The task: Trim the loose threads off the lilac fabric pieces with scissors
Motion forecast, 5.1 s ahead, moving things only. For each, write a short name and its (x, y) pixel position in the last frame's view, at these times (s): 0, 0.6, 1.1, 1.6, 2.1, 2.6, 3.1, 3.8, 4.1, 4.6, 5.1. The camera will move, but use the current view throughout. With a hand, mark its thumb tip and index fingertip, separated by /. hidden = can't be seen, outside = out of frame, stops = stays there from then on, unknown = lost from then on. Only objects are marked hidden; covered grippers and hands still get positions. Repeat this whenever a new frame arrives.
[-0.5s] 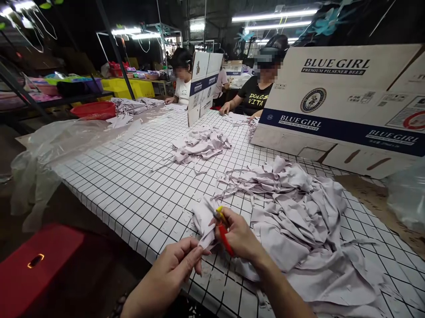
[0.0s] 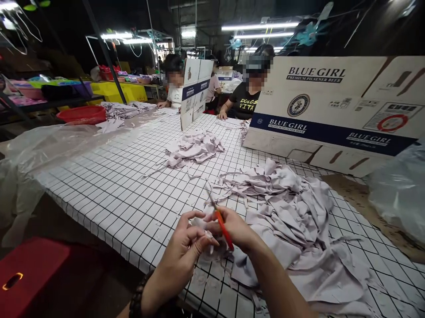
red and yellow scissors: (218, 215) (249, 258) (247, 261) (247, 264) (245, 264) (267, 232) (231, 216) (251, 205) (237, 261) (238, 241) (223, 221)
lilac fabric piece: (207, 230) (215, 221) (213, 222) (213, 221) (213, 220) (211, 232) (196, 233) (196, 199) (203, 208) (201, 211) (196, 212)
left hand: (210, 233)/(217, 246) (222, 239)/(225, 256) (224, 244)/(225, 261) (223, 245)/(223, 263) (222, 243)/(226, 258) (187, 220)/(191, 227) (170, 205)/(168, 201) (186, 189)/(193, 185) (207, 226)/(209, 235) (214, 240)/(216, 242) (200, 231)/(207, 236)
right hand: (204, 225)/(210, 220) (235, 278)/(257, 271) (234, 276)/(256, 274) (234, 272)/(260, 279) (235, 266)/(261, 277) (249, 236)/(260, 239) (226, 221)/(225, 215) (231, 207)/(242, 211) (213, 260)/(225, 266) (227, 250)/(231, 245) (214, 222)/(217, 219)

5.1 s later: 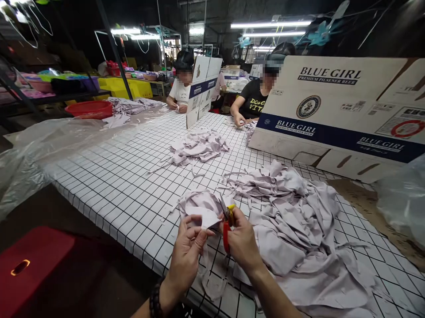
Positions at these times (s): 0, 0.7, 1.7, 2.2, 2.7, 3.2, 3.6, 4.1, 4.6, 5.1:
red and yellow scissors: (228, 221) (241, 253) (238, 253) (237, 254) (235, 254) (250, 247) (271, 268) (273, 274) (274, 279) (275, 284)
lilac fabric piece: (201, 210) (208, 214) (206, 214) (207, 214) (207, 214) (208, 217) (212, 211) hidden hidden hidden
lilac fabric piece: hidden hidden hidden hidden hidden hidden hidden hidden (278, 214) (247, 215)
left hand: (205, 230)/(212, 235) (219, 237)/(219, 252) (218, 238)/(220, 250) (217, 237)/(220, 251) (214, 236)/(218, 253) (212, 230)/(215, 245) (203, 199)/(202, 201) (244, 183)/(245, 179) (228, 234)/(210, 243) (225, 232)/(224, 217)
right hand: (219, 221)/(222, 218) (232, 266)/(249, 261) (228, 258)/(251, 264) (229, 255)/(253, 264) (228, 255)/(249, 265) (232, 250)/(247, 255) (255, 268)/(270, 281) unknown

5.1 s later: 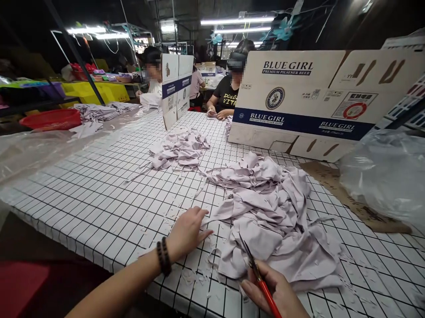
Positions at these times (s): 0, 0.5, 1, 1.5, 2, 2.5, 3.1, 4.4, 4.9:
red and yellow scissors: (256, 272) (261, 282) (259, 280) (273, 269) (267, 264) (271, 277) (268, 278) (266, 278) (276, 271)
lilac fabric piece: (229, 209) (235, 204) (236, 206) (243, 221) (243, 219) (244, 219) (243, 220) stops
left hand: (209, 230)/(207, 215) (215, 212)/(217, 216) (213, 217)/(208, 229) (262, 259)/(266, 280) (247, 249)/(255, 266) (250, 252)/(248, 273) (245, 252)/(249, 269) (247, 251)/(249, 270) (238, 244)/(243, 262)
right hand: (240, 278)/(252, 288) (244, 286)/(258, 295) (243, 285)/(257, 294) (249, 259)/(257, 257) (247, 260)/(253, 259) (255, 286)/(275, 288) (252, 281)/(274, 289) (253, 276)/(280, 297) (255, 268)/(268, 280)

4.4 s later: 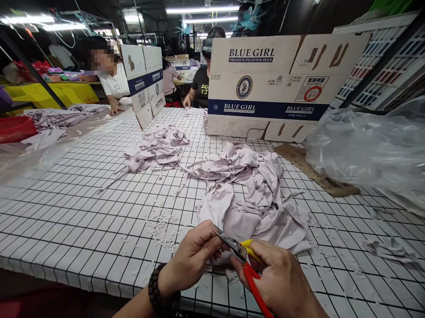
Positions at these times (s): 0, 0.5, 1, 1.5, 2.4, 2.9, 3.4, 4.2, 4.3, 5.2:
red and yellow scissors: (245, 258) (253, 249) (227, 204) (221, 202) (206, 198) (206, 214) (225, 233) (223, 241) stops
lilac fabric piece: (216, 207) (216, 208) (166, 215) (158, 211) (162, 218) (162, 216) (164, 218) (167, 220) stops
left hand: (223, 237)/(227, 254) (215, 233)/(222, 248) (127, 195)/(136, 198) (169, 224)/(170, 219) (180, 226)/(189, 230) (186, 226)/(194, 237) (194, 226)/(203, 234) (198, 234)/(202, 247) stops
right hand: (233, 258)/(258, 271) (234, 251)/(247, 259) (219, 213)/(221, 205) unknown

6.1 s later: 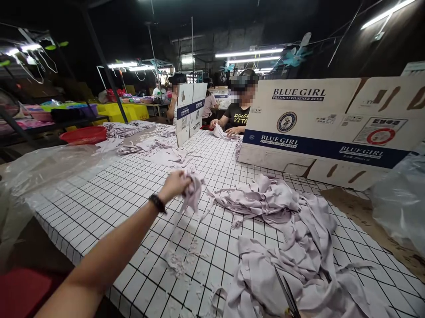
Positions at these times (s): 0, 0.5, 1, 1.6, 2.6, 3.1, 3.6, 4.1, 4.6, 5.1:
red and yellow scissors: hidden hidden hidden (219, 220) (218, 225) (209, 216) (212, 223) (211, 264) (217, 270) (225, 245)
lilac fabric piece: (193, 187) (196, 178) (206, 207) (198, 223) (181, 220) (177, 230) (180, 238) (197, 233) (196, 245) (177, 250)
left hand: (190, 181)/(189, 181) (201, 176)/(199, 173) (204, 209)/(203, 211) (198, 213)/(200, 221) (176, 201)/(175, 206) (177, 210)/(169, 221) unknown

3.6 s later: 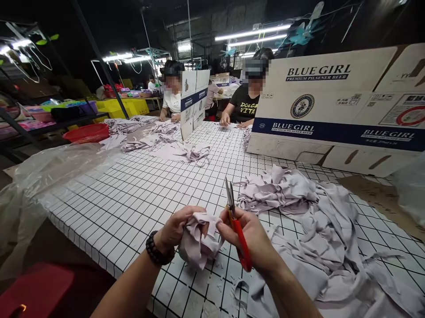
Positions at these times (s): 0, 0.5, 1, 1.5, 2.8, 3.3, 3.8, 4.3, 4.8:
red and yellow scissors: (234, 219) (239, 264) (245, 269) (247, 241) (256, 228) (250, 227) (247, 229) (263, 227) (253, 235)
lilac fabric piece: (201, 237) (218, 231) (218, 243) (199, 248) (216, 243) (218, 241) (218, 244) (198, 241) (207, 237)
right hand: (214, 228)/(222, 226) (246, 248)/(239, 240) (257, 258)/(245, 253) (227, 245)/(233, 242) (234, 227)/(245, 227) (233, 233)/(242, 228) (236, 238)/(239, 233) (249, 227)/(254, 227) (240, 239)/(247, 244)

